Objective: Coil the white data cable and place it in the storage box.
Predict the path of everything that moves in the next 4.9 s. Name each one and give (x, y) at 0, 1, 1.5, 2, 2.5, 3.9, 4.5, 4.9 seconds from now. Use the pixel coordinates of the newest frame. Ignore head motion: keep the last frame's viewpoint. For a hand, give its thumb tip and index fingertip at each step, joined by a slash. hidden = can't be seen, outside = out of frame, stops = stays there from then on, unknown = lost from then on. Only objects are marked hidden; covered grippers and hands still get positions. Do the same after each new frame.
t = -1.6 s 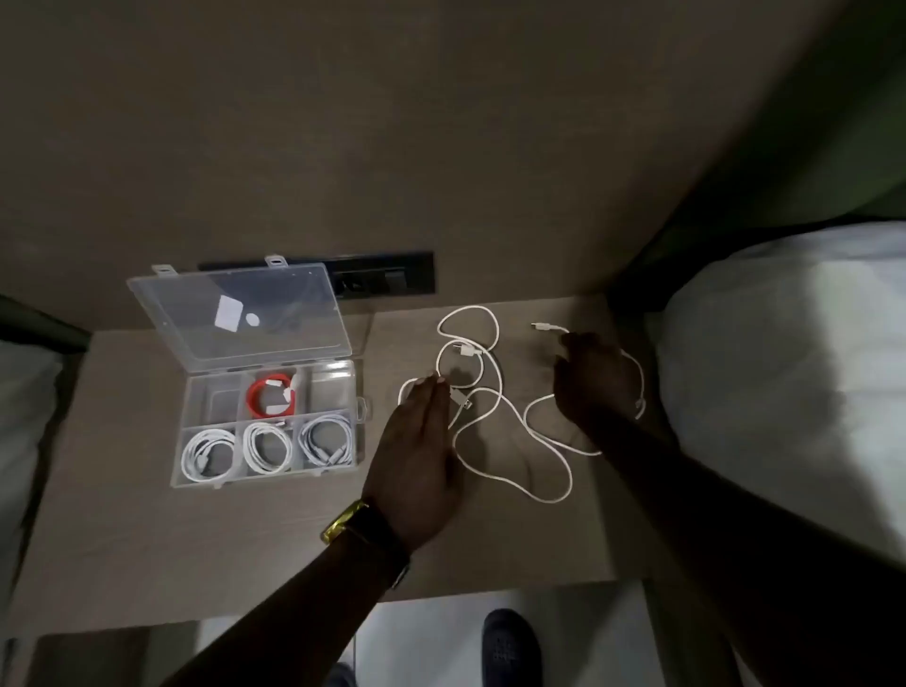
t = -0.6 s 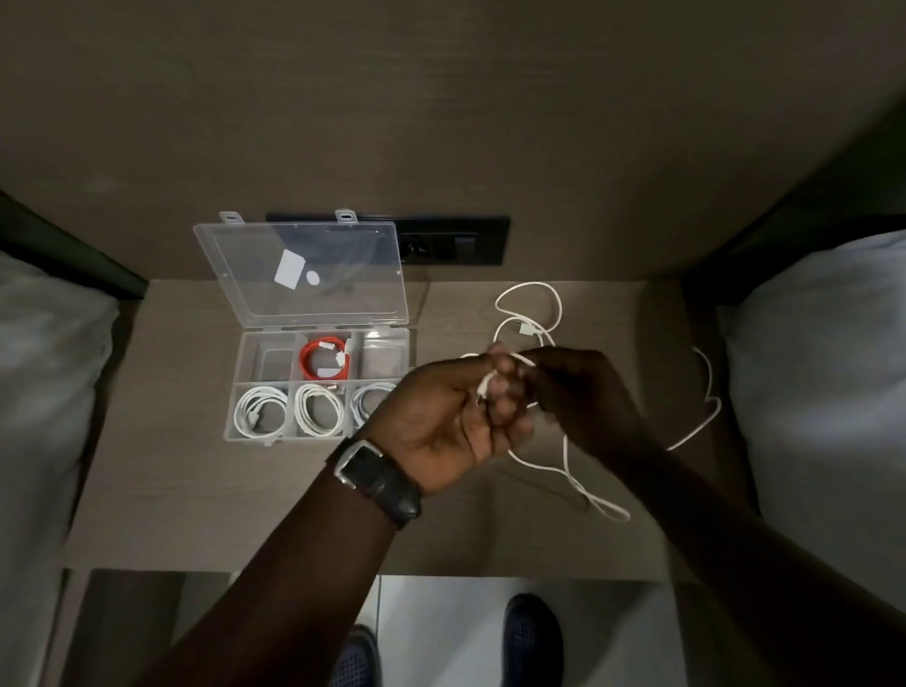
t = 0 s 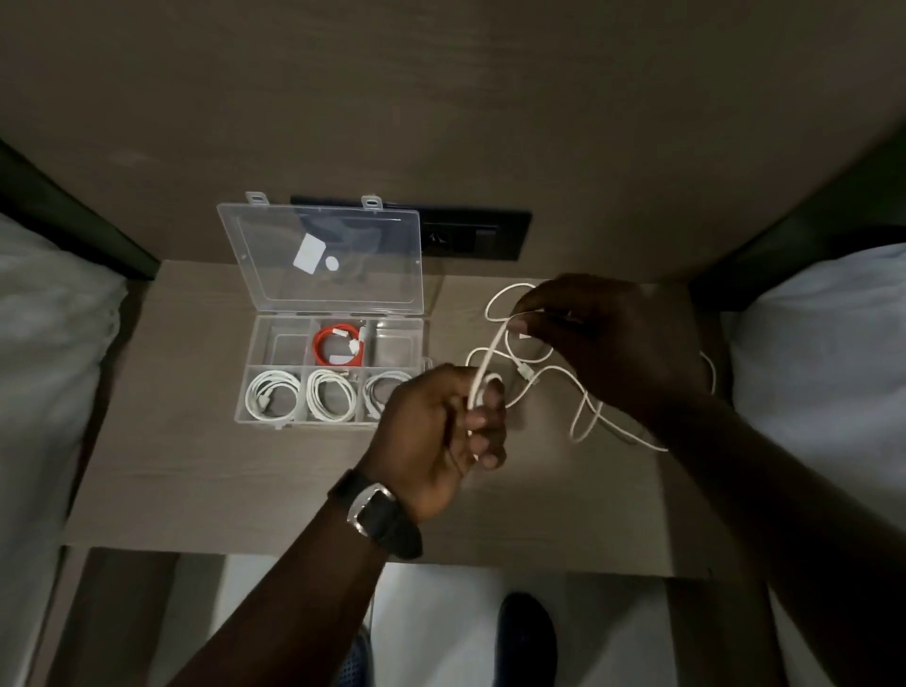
white data cable: (498, 357) (460, 414) (386, 404) (455, 439) (402, 437) (405, 447) (288, 372) (251, 325)
left hand: (488, 386)/(502, 405) (451, 401)/(466, 412) (347, 339)/(364, 329) (461, 432)/(482, 468) (402, 392)/(434, 404) (409, 447)/(431, 452) (299, 363)/(304, 366) (266, 325)/(259, 332)
right hand: (513, 317)/(514, 319) (478, 411)/(481, 413) (441, 512)/(442, 525) (487, 357)/(485, 362) (447, 495)/(431, 477) (422, 445)/(429, 437) (311, 373)/(317, 364) (281, 330)/(292, 322)

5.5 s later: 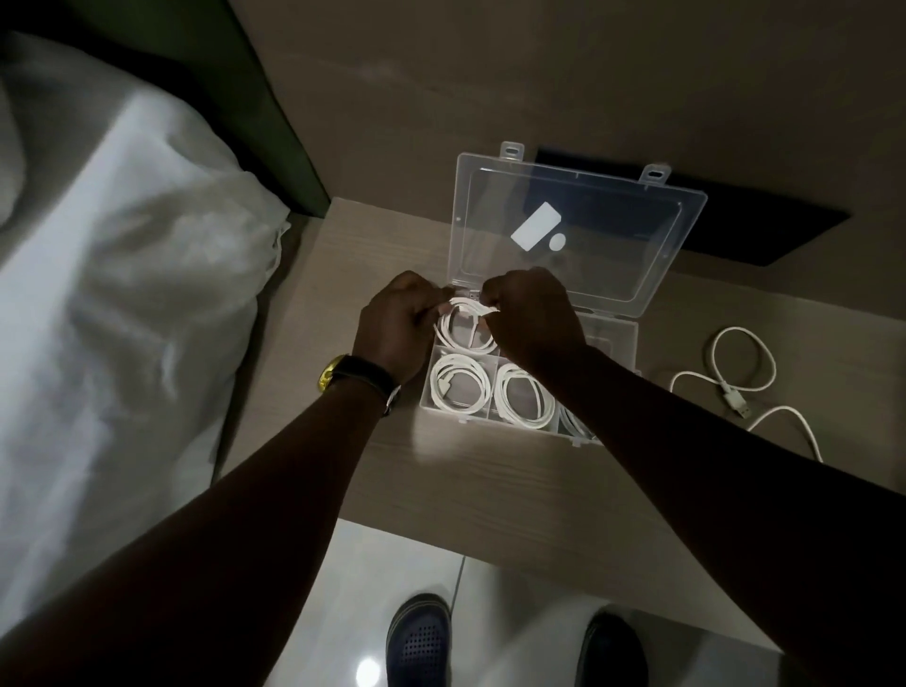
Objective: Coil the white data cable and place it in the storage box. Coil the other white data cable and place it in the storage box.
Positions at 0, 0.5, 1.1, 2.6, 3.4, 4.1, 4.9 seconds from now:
white data cable: (746, 394) (746, 394) (746, 394) (746, 394) (746, 394) (696, 392) (719, 498)
left hand: (446, 305)/(451, 293) (450, 326)/(465, 304) (441, 310)/(469, 289) (452, 335)/(457, 322) (438, 329)/(460, 299) (653, 464)/(677, 455) (787, 474)/(819, 504)
right hand: (494, 316)/(490, 310) (496, 315)/(495, 300) (492, 320)/(481, 304) (486, 323)/(495, 324) (537, 317)/(539, 334) (732, 391)/(753, 388) (790, 414)/(775, 435)

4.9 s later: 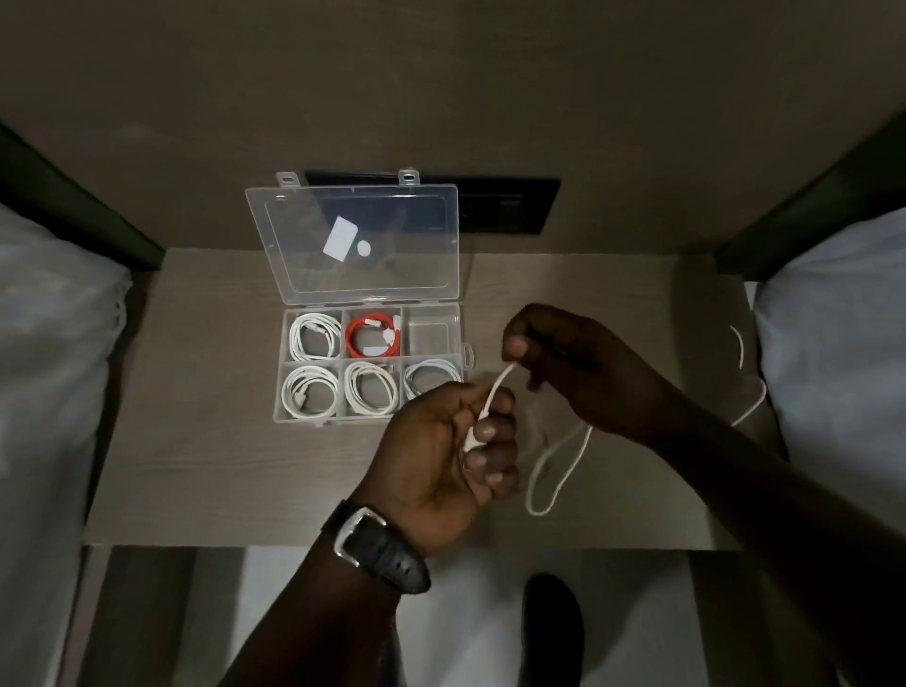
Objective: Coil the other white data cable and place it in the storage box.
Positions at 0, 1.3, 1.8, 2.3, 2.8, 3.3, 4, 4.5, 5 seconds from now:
white data cable: (538, 432) (416, 466) (451, 392) (472, 443) (378, 427) (420, 439) (453, 510) (445, 454) (432, 430)
left hand: (500, 389)/(511, 404) (346, 336)/(369, 318) (436, 368)/(467, 371) (479, 421)/(509, 446) (385, 385)/(406, 387) (399, 407)/(424, 416) (459, 490)/(475, 492) (459, 439)/(476, 468) (439, 422)/(472, 435)
right hand: (509, 344)/(509, 363) (462, 514)/(453, 505) (472, 334)/(458, 332) (516, 386)/(497, 381) (450, 570)/(429, 545) (466, 442)/(456, 455) (461, 467)/(465, 461) (446, 419)/(449, 413) (452, 403)/(449, 400)

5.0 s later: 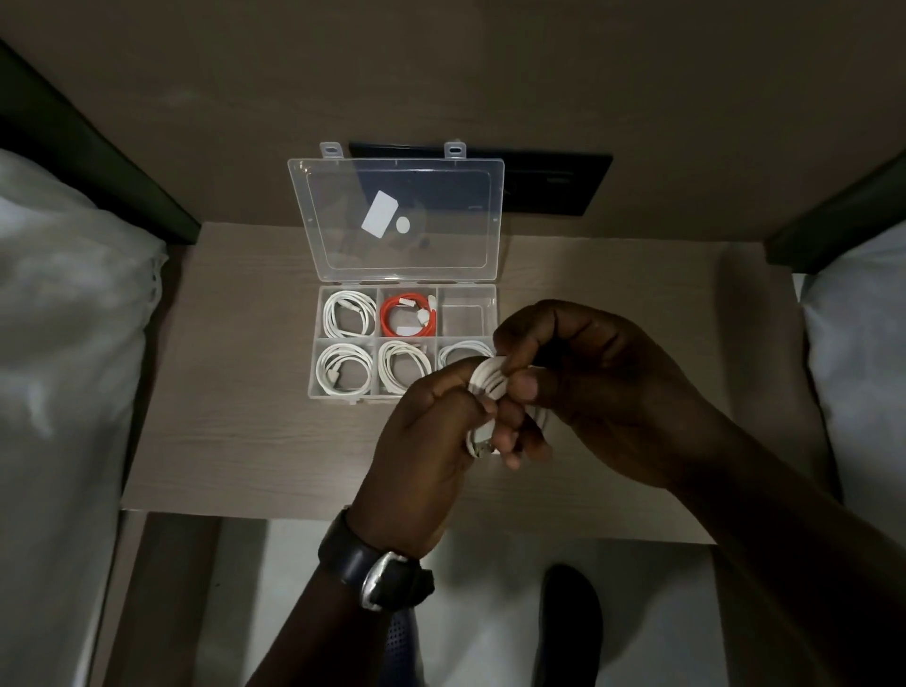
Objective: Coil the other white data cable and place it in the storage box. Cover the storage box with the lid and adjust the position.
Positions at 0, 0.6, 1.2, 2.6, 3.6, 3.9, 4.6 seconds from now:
white data cable: (498, 401) (487, 357) (468, 315) (471, 319) (466, 325) stops
left hand: (494, 397)/(532, 410) (472, 354)/(495, 344) (444, 303)/(456, 279) (462, 339)/(458, 312) (324, 380)/(318, 360) (363, 414)/(320, 336) (363, 414)/(333, 335)
right hand: (513, 376)/(508, 373) (496, 354)/(498, 334) (479, 313)/(478, 306) (481, 330)/(492, 324) (473, 401)/(474, 375) (459, 430)/(475, 389) (458, 418)/(471, 374)

